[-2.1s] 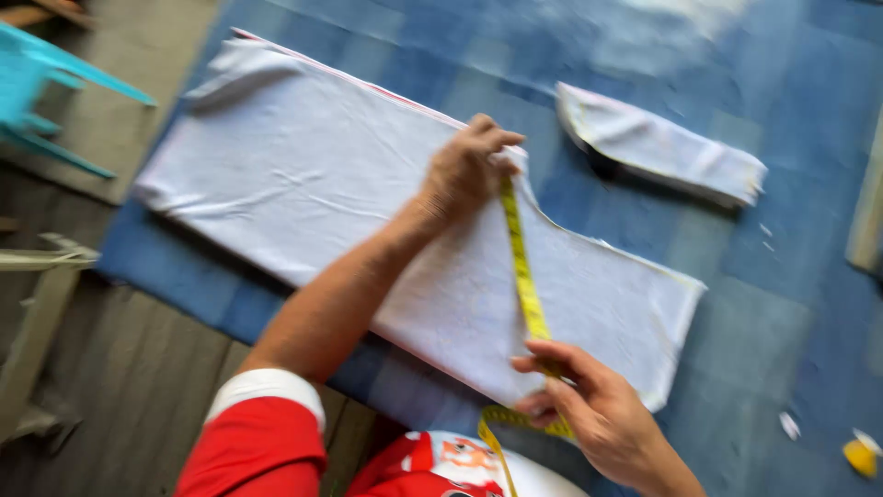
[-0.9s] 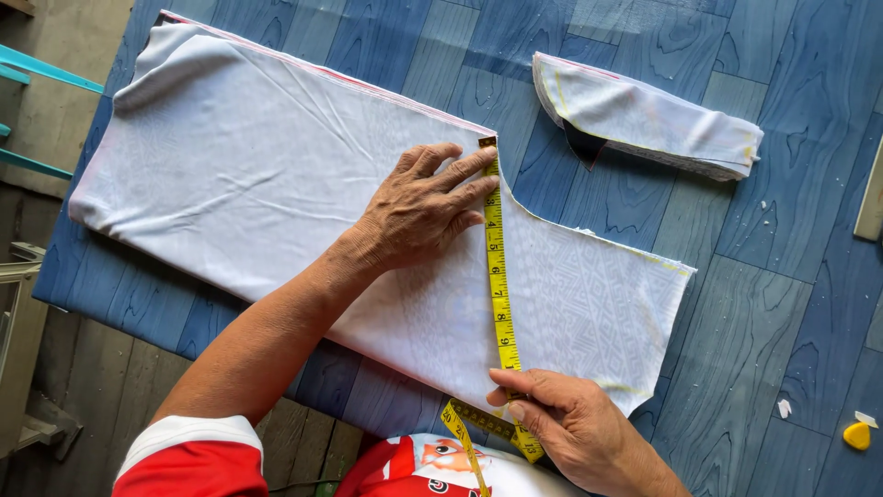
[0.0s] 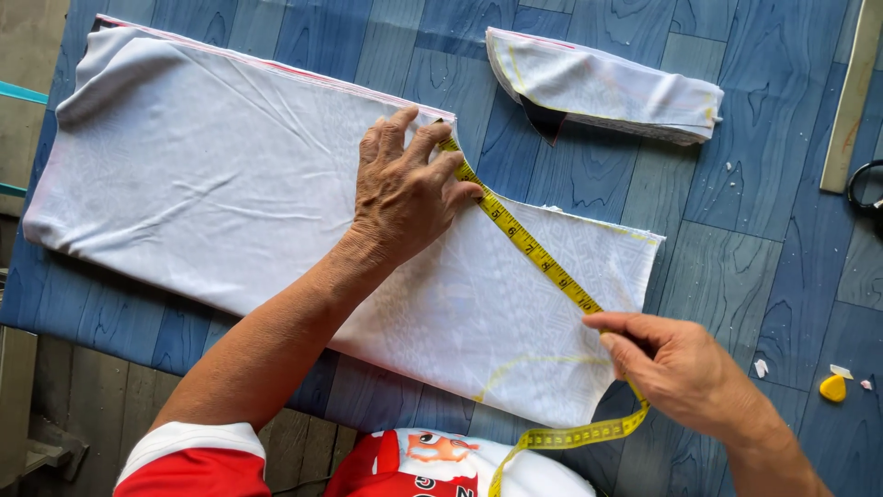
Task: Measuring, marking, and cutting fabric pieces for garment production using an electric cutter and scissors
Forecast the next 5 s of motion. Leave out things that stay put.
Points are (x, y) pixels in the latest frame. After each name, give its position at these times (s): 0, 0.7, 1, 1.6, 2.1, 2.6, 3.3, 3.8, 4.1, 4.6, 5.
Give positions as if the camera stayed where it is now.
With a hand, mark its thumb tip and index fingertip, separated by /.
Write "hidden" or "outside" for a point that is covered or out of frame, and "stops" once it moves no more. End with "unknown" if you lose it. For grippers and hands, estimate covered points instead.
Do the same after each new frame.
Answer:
yellow measuring tape: (568, 287) (601, 238) (610, 234) (592, 292) (487, 331) (488, 337) (556, 322) (571, 303) (576, 290) (601, 255) (613, 234)
left hand: (485, 189)/(453, 167) (488, 192)/(501, 201) (490, 192)/(504, 198) (474, 202)/(497, 195) (448, 181)/(459, 166) (452, 178)/(456, 162) (453, 211)/(458, 164) (465, 219)/(466, 164) (462, 233)/(473, 173) stops
right hand: (608, 343)/(583, 325) (685, 259)/(658, 262) (693, 241)/(667, 246) (669, 341)/(642, 336) (533, 430)/(517, 432) (533, 432)/(516, 434) (617, 384)/(585, 390) (641, 368)/(614, 362) (652, 351)/(621, 350) (699, 300)/(662, 295) (722, 257)/(683, 263)

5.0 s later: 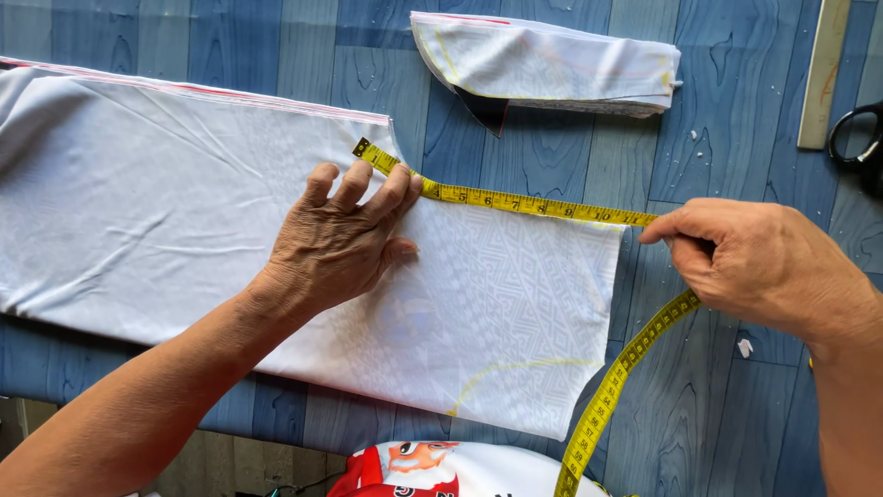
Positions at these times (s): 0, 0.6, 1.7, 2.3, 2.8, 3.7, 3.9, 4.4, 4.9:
yellow measuring tape: (586, 213) (596, 212) (630, 430) (656, 416) stops
black tailor's scissors: (861, 141) (861, 141) (861, 141) outside outside (670, 398) (659, 381) (636, 353) (636, 346)
left hand: (415, 244)/(413, 178) (413, 242)/(413, 178) (505, 297)/(531, 266) (543, 495)/outside (588, 263)/(603, 256) (601, 236)/(610, 223) (604, 237)/(611, 223) (582, 237)/(645, 218) (594, 239)/(636, 188)
right hand: (690, 237)/(651, 246) (687, 236)/(644, 241) outside (870, 140)/(867, 165) outside/(668, 482) (612, 455)/(597, 445) (610, 447)/(593, 435) (581, 432)/(584, 439) (594, 435)/(592, 450)

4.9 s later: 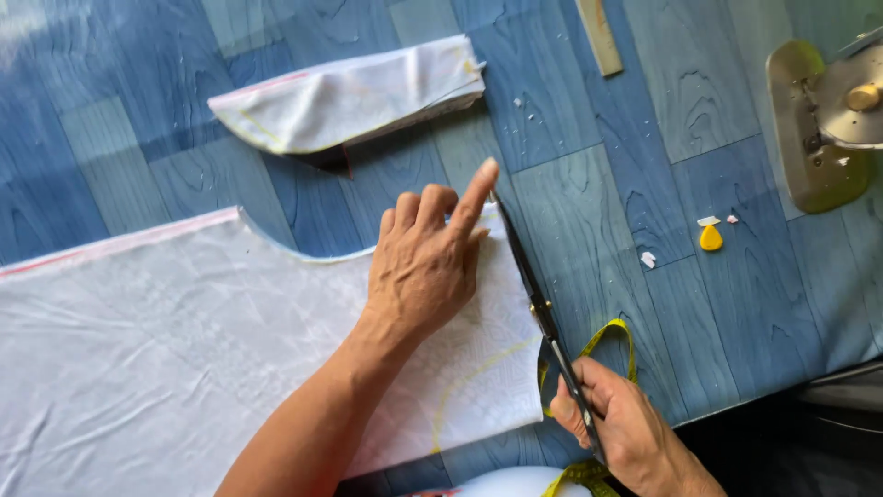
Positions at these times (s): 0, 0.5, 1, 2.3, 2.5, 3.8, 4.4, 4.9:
black tailor's scissors: (545, 318) (532, 299) (538, 303) (809, 373) (804, 367) (807, 249) stops
stack of large printed shirt panels: (248, 356) (248, 356) (248, 356) (213, 358) (213, 357) (209, 331) stops
yellow tailor's chalk: (709, 239) (709, 239) (709, 239) (709, 239) (709, 239) (709, 239) (731, 272) (721, 303)
left hand: (477, 231)/(486, 172) (479, 228)/(493, 167) (473, 238)/(502, 183) (441, 260)/(457, 269) (416, 258)/(447, 275) outside/(721, 430) (514, 238)/(518, 197) (497, 321)/(501, 281)
right hand: (564, 402)/(569, 415) (547, 383)/(566, 395) (547, 385)/(573, 402) (718, 414)/(731, 444) (714, 408)/(727, 436) (760, 264)/(763, 229) (699, 275)/(718, 267) (704, 309)/(723, 293)

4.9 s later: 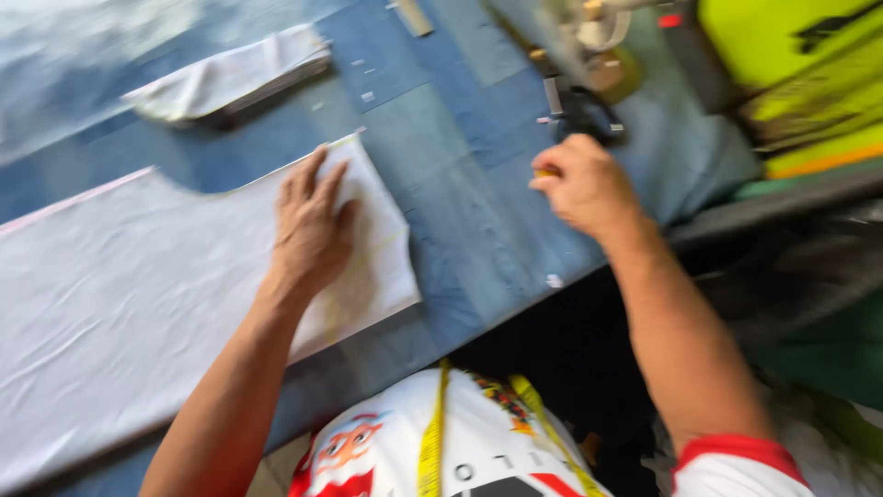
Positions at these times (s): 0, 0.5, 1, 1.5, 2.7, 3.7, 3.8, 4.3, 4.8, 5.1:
stack of large printed shirt panels: (179, 304) (179, 304) (179, 304) (153, 309) (172, 319) (175, 326) (172, 320) (199, 322) (198, 317) (206, 323)
yellow tailor's chalk: (544, 174) (580, 173) (617, 171) stops
left hand: (352, 203)/(344, 166) (372, 324)/(362, 312) (316, 155)/(313, 139) (325, 152)/(337, 155) (295, 370)/(301, 355) (287, 235)/(297, 236) (293, 343)/(306, 348) (308, 183)/(304, 180) (278, 322)/(288, 329) (258, 246)/(278, 240)
right hand: (533, 182)/(542, 165) (607, 171)/(617, 155) (456, 263)/(460, 261) (460, 249)/(466, 251) (387, 356)/(379, 357) (385, 376)/(355, 391) (396, 368)/(349, 377) (367, 394)/(365, 376) (404, 370)/(385, 354) (358, 393)/(362, 378)

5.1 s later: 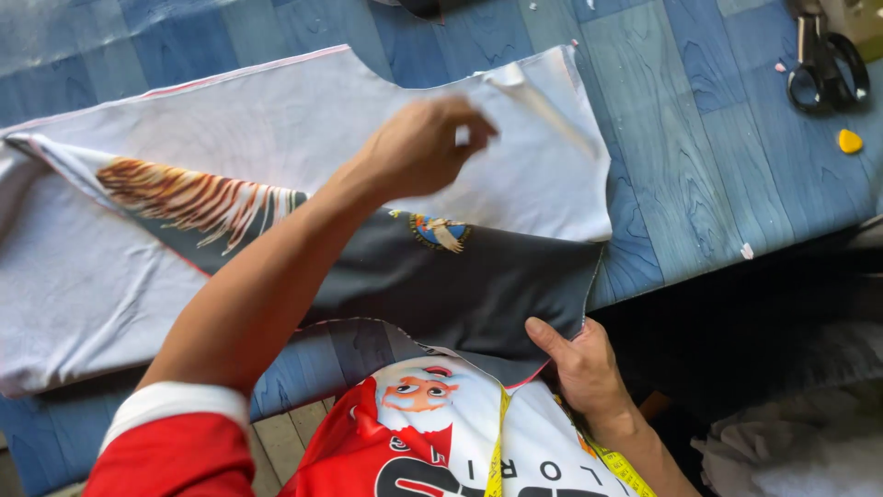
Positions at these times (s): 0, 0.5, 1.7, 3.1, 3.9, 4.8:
left hand: (474, 148)/(494, 146) (525, 78)/(526, 58) (555, 58)/(555, 63) (490, 139)/(497, 138) (486, 343)/(487, 338) (488, 347)/(482, 345)
right hand: (533, 322)/(525, 308) (536, 319)/(528, 307) (540, 316)/(526, 302) (538, 326)/(526, 310) (537, 341)/(527, 310) (559, 328)/(536, 302)

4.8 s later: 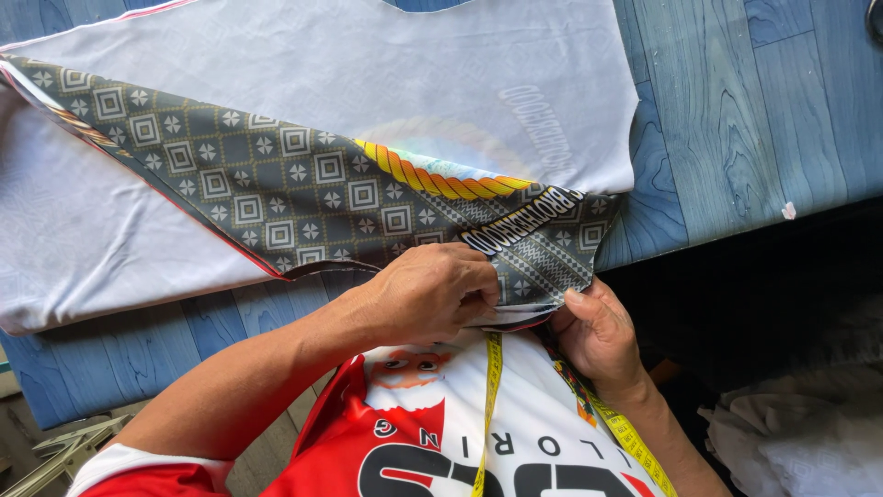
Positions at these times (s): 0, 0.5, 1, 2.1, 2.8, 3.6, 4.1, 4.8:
stack of large printed shirt panels: (324, 166) (325, 169) (335, 176) (330, 166) (340, 163) (362, 153) (338, 165) (332, 162)
left hand: (491, 308)/(484, 306) (496, 259)/(495, 268) (547, 6)/(574, 10) (484, 301)/(489, 302) (510, 313)/(495, 305) unknown
right hand: (568, 292)/(545, 263) (553, 290)/(536, 269) (549, 286)/(534, 263) (576, 278)/(548, 287) (586, 249)/(539, 284) (546, 293)/(526, 271) (543, 295)/(526, 276) (547, 299)/(526, 279)

